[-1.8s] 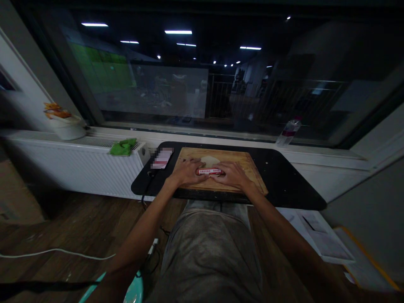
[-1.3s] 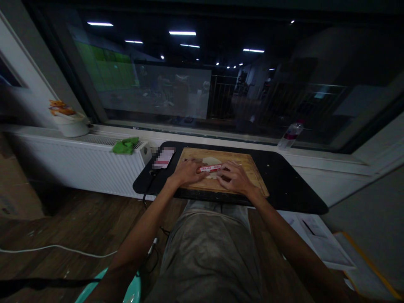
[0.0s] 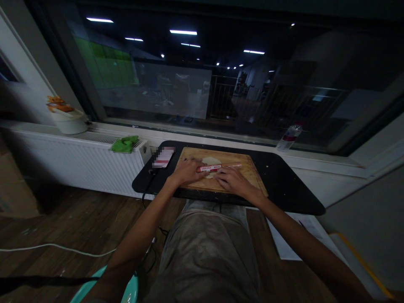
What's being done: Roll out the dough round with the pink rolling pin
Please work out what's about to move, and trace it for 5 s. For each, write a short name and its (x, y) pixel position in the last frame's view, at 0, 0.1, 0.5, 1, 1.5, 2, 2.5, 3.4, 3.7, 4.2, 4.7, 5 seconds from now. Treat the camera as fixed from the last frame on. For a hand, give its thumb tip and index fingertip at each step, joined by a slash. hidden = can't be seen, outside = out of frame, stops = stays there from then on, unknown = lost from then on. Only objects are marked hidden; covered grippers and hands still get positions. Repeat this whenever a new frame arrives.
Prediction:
right hand: (218, 179)/(212, 180) (218, 179)/(211, 180) (218, 179)/(211, 181) (217, 180)/(211, 180) (209, 174)/(209, 176) (208, 177)/(209, 176) (210, 175)/(207, 175) (214, 177)/(208, 176) (210, 177)/(206, 175) (209, 176)/(204, 174) (209, 181)/(209, 183) (210, 181)/(207, 182)

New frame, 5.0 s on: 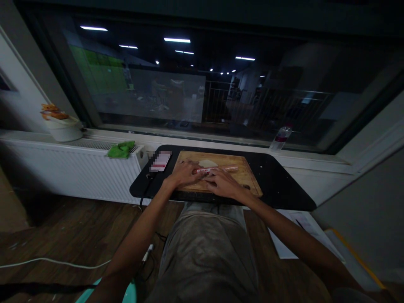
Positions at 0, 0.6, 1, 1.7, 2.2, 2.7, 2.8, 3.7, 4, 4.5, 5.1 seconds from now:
left hand: (206, 171)/(203, 169) (205, 171)/(204, 169) (205, 171)/(204, 168) (204, 171)/(204, 169) (205, 171)/(205, 168) (200, 169)/(202, 167) (198, 169)/(200, 165) (198, 172)/(201, 167) (198, 167)/(200, 163) stops
right hand: (207, 183)/(204, 184) (208, 181)/(204, 182) (216, 182)/(212, 182) (214, 182)/(212, 184) (213, 173)/(210, 176) (222, 165)/(219, 157) (223, 168)/(219, 160) (226, 172)/(225, 164) (225, 167)/(224, 160) (227, 172)/(224, 169) (227, 170)/(224, 166)

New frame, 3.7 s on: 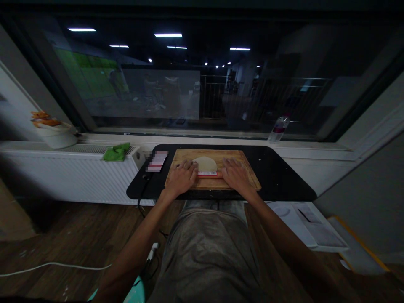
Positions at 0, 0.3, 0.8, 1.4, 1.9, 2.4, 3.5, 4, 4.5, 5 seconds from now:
pink rolling pin with red-and-white label: (208, 174) (208, 171) (209, 174) (208, 173) (208, 169) (213, 149) (215, 147) (214, 148) (209, 155) (205, 163)
flat dough round: (205, 166) (205, 166) (205, 166) (205, 166) (205, 166) (209, 167) (219, 170) (218, 170) (203, 167) (203, 167)
left hand: (195, 170)/(198, 164) (195, 165)/(197, 160) (195, 168)/(196, 168) (196, 166)/(197, 166) (193, 158)/(196, 151) (206, 168)/(198, 160) (223, 177)/(226, 166) (221, 175)/(226, 167) (190, 145)/(194, 150) (190, 155)/(196, 152)
right hand: (223, 167)/(222, 160) (223, 163)/(222, 155) (225, 167)/(222, 164) (224, 165)/(222, 162) (214, 172)/(215, 168) (220, 156)/(219, 153) (220, 156)/(220, 154) (220, 156)/(220, 153) (216, 160)/(216, 159) (218, 160)/(217, 164)

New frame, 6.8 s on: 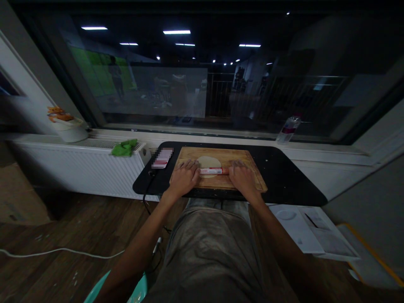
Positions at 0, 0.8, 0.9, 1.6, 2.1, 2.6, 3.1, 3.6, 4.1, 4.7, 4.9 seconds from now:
left hand: (197, 169)/(200, 164) (197, 178)/(201, 170) (197, 180)/(201, 171) (198, 163)/(199, 159) (198, 170)/(199, 167) (198, 170)/(199, 166) (198, 162)/(197, 157) (200, 164)/(199, 160) (201, 165)/(199, 164) (204, 171)/(203, 165) (205, 173)/(204, 165)
right hand: (232, 166)/(232, 167) (234, 172)/(231, 167) (233, 172)/(231, 168) (229, 162)/(228, 161) (232, 168)/(228, 166) (231, 169)/(229, 166) (225, 156)/(223, 157) (218, 149)/(216, 151) unknown

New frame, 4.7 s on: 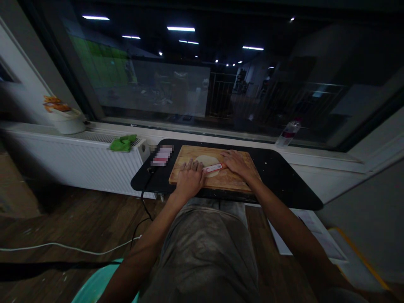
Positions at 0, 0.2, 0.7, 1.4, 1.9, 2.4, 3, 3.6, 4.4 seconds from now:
left hand: (203, 171)/(203, 165) (205, 172)/(204, 165) (205, 173)/(203, 164) (207, 178)/(205, 166) (213, 181)/(214, 166) (218, 195)/(226, 177) (209, 187)/(218, 171) (212, 192)/(223, 176) (212, 195)/(224, 183)
right hand: (226, 157)/(220, 154) (226, 157)/(221, 154) (225, 157)/(220, 154) (207, 150)/(206, 150) (204, 152)/(204, 149) (212, 153)/(209, 149) (207, 151)/(207, 147) (210, 154)/(206, 154) (206, 153)/(206, 147)

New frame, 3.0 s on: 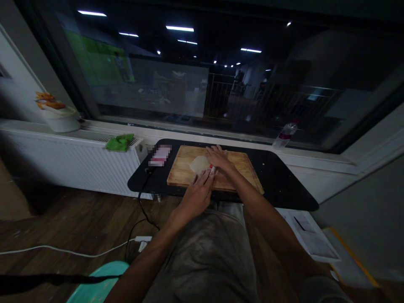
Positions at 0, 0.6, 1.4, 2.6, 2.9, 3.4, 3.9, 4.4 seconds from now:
pink rolling pin with red-and-white label: (211, 167) (214, 168) (212, 169) (220, 173) (219, 173) stops
left hand: (207, 187)/(216, 171) (210, 192)/(222, 176) (210, 196)/(222, 183) (210, 189)/(219, 178) (210, 189)/(215, 178) (211, 190)/(211, 176) (210, 190)/(212, 176) (210, 189)/(216, 177)
right hand: (205, 151)/(205, 147) (208, 155)/(204, 154) (204, 154)/(204, 147) (219, 163)/(216, 163) unknown

